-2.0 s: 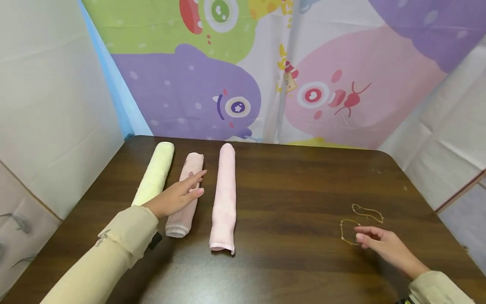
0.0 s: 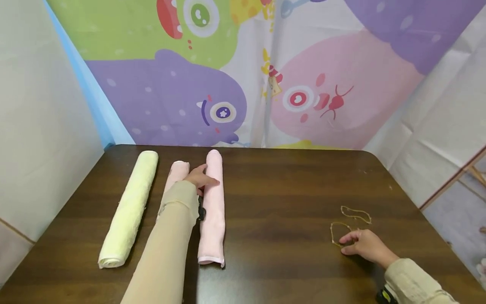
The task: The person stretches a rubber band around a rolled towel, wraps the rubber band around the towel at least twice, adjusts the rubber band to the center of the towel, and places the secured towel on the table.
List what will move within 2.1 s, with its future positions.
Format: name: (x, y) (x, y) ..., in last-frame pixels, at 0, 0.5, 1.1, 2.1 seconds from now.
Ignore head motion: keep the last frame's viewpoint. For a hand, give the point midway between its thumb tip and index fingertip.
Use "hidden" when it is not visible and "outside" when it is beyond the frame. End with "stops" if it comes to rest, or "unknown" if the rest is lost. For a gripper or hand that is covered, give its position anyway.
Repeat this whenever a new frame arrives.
left hand: (213, 173) (216, 174) (215, 176) (221, 164)
right hand: (333, 242) (335, 243) (336, 235) (338, 224)

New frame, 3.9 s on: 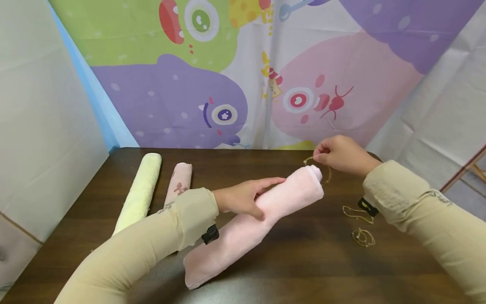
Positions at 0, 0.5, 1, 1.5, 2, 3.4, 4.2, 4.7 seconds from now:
plain pink rolled towel: (252, 226) (256, 222) (259, 208) (260, 204) (266, 206) (259, 204) (254, 203) (252, 197)
yellow rubber band: (319, 166) (297, 161) (284, 149) (291, 147) (289, 143) (282, 148) (273, 167) (276, 167)
left hand: (272, 196) (273, 189) (265, 171) (264, 170) (271, 166) (267, 161) (263, 165) (248, 156)
right hand: (309, 159) (297, 160) (289, 155) (296, 162) (290, 159) (282, 163) (278, 181) (295, 188)

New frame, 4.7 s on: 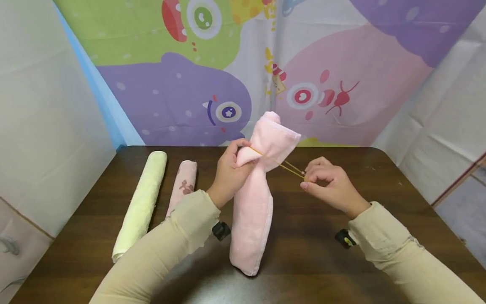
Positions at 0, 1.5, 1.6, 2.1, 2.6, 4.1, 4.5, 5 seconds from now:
plain pink rolled towel: (255, 194) (253, 197) (253, 198) (257, 203) (258, 203) (256, 219) (259, 217) (270, 220)
yellow rubber band: (279, 164) (282, 162) (280, 165) (278, 171) (282, 170) (294, 184) (291, 192) (288, 177)
left hand: (251, 154) (249, 156) (250, 156) (256, 158) (258, 158) (280, 184) (275, 189) (276, 194)
right hand: (299, 186) (300, 176) (294, 186) (285, 197) (297, 189) (291, 181) (293, 185) unknown

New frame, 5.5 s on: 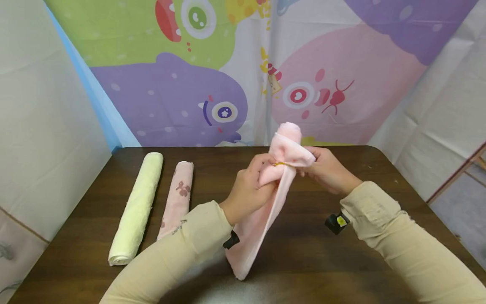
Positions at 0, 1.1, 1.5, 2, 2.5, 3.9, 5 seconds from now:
plain pink rolled towel: (272, 201) (277, 192) (280, 190) (281, 200) (278, 200) (279, 227) (281, 221)
yellow rubber band: (280, 163) (251, 163) (252, 167) (250, 180) (251, 183) (246, 201) (265, 198)
left hand: (271, 169) (236, 152) (238, 163) (238, 165) (236, 167) (238, 183) (244, 181)
right hand: (286, 162) (286, 210) (290, 208) (291, 215) (284, 212) (248, 193) (265, 194)

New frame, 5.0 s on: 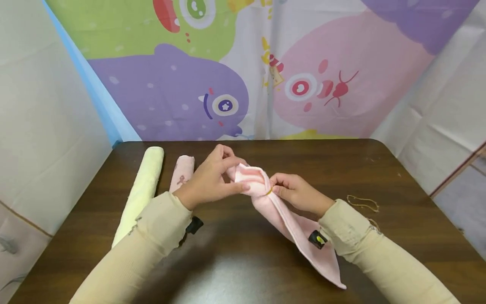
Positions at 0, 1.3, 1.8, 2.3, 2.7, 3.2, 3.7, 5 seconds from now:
plain pink rolled towel: (283, 216) (281, 217) (281, 221) (280, 222) (267, 205) (278, 197) (268, 202) (264, 188)
yellow rubber band: (267, 193) (255, 196) (257, 202) (256, 200) (267, 204) (276, 190) (260, 198) (271, 186)
left hand: (245, 176) (240, 180) (244, 185) (241, 175) (229, 168) (242, 182) (242, 173) (230, 153)
right hand: (267, 189) (257, 191) (259, 195) (261, 201) (273, 207) (279, 185) (263, 190) (273, 182)

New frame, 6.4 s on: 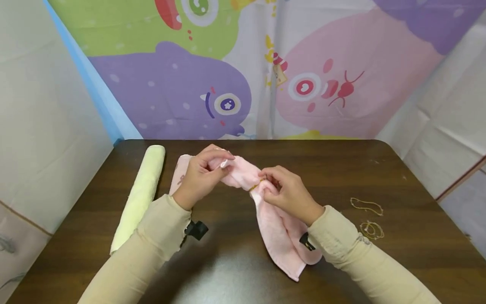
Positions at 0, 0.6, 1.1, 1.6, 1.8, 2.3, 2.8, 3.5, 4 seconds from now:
plain pink rolled towel: (267, 208) (261, 214) (257, 219) (255, 216) (260, 215) (275, 208) (272, 213) (270, 211) (263, 211)
yellow rubber band: (254, 187) (246, 194) (246, 202) (251, 209) (257, 207) (270, 199) (270, 210) (265, 204) (259, 207)
left hand: (231, 162) (229, 165) (233, 169) (224, 161) (218, 160) (228, 169) (228, 174) (222, 184) (215, 173)
right hand: (259, 183) (253, 188) (253, 199) (261, 214) (266, 214) (274, 197) (271, 204) (265, 202) (260, 208)

